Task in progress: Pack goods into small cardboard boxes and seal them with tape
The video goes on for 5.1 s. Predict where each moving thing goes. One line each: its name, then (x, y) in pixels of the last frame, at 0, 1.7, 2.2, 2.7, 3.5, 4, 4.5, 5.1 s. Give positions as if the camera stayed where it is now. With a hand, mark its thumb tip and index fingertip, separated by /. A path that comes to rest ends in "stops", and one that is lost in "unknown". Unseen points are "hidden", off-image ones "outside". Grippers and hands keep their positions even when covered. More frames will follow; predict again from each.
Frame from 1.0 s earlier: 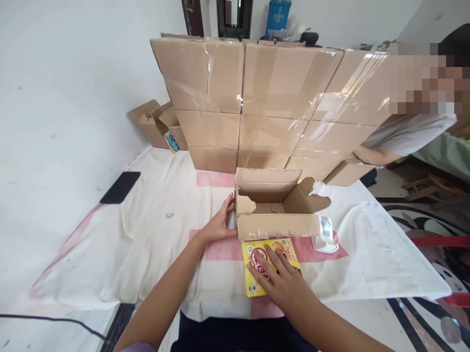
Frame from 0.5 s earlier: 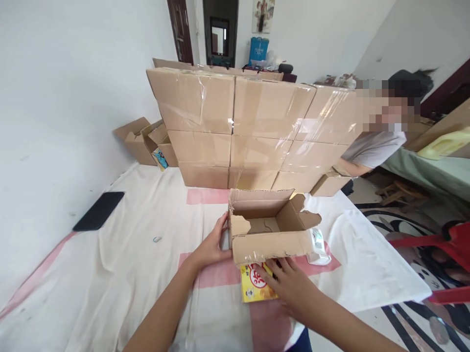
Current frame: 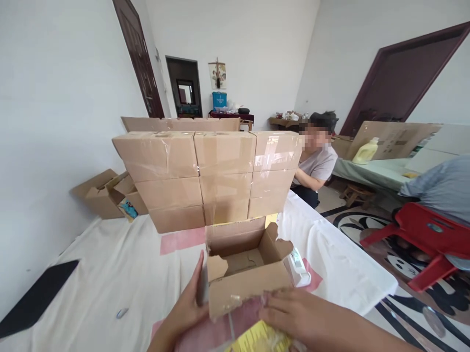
small brown cardboard box: (246, 267) (243, 274) (225, 276) (222, 264) (228, 278) (225, 283) (219, 288) (219, 288)
yellow snack box: (261, 339) (241, 248) (241, 248) (241, 248) hidden hidden hidden hidden
left hand: (213, 299)/(199, 256) (199, 294)/(206, 269) (198, 284)/(199, 270) (199, 265)/(186, 247) unknown
right hand: outside/(255, 322) (283, 264)/(272, 246) (265, 256)/(253, 258) (266, 255)/(261, 234) (272, 260)/(263, 237) (271, 258)/(254, 255) (333, 273)/(322, 270) (314, 249)/(306, 246)

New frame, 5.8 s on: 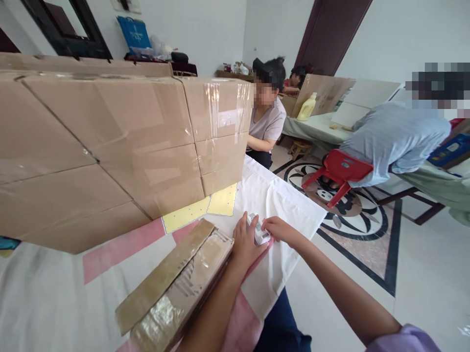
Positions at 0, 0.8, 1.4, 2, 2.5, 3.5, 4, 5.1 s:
left hand: (266, 242)/(258, 217) (266, 243)/(257, 218) (266, 242)/(257, 219) (265, 242)/(257, 219) (265, 243)/(259, 220) (265, 244)/(261, 221) (266, 242)/(264, 224) (259, 236)/(267, 226)
right hand: (264, 227)/(262, 231) (258, 226)/(268, 229) (265, 237)/(276, 239) (259, 232)/(265, 234) (259, 230)/(273, 235) (267, 243)/(274, 252) (265, 243)/(269, 251) (269, 242)/(265, 245)

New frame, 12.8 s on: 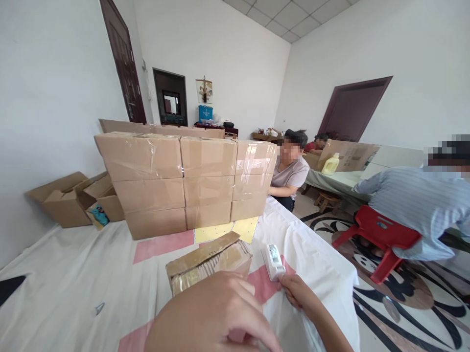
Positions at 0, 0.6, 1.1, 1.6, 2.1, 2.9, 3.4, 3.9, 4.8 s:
small brown cardboard box: (209, 263) (209, 263) (209, 263) (209, 263) (215, 265) (213, 263) (218, 265) (215, 265) (220, 264)
left hand: outside (250, 313)/(252, 305) (239, 272)/(238, 265) (234, 254)/(233, 269) (197, 265)/(191, 277) (188, 269)/(180, 276) (203, 277)/(195, 283) (188, 274)/(180, 281) (199, 277)/(187, 287)
right hand: (278, 273)/(282, 290) (265, 269)/(265, 287) (235, 276)/(237, 291) (240, 274)/(233, 263) (223, 269)/(216, 254) (224, 267)/(217, 253) (227, 270)/(219, 255) (228, 267)/(220, 255) (231, 269)/(223, 258)

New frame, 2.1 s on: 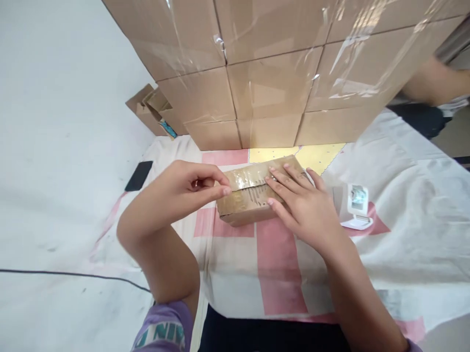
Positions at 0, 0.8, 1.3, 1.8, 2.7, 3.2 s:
left hand: (231, 187)/(225, 196) (230, 186)/(222, 190) (244, 200)/(235, 201) (232, 190)/(225, 193) (238, 198)/(227, 202) (230, 194)/(226, 193)
right hand: (272, 197)/(266, 179) (274, 197)/(267, 178) (277, 201)/(270, 181) (279, 199)/(271, 182) (282, 202)/(275, 186) (283, 201)/(274, 187)

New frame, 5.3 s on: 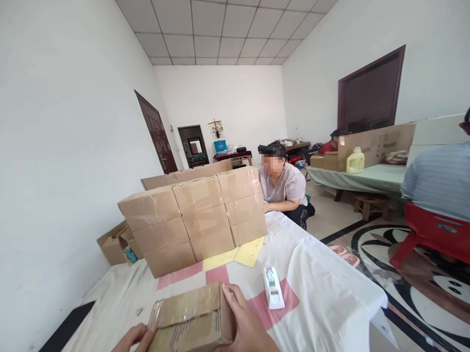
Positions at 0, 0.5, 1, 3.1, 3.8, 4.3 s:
small brown cardboard box: (191, 320) (190, 322) (190, 327) (262, 216) hidden hidden

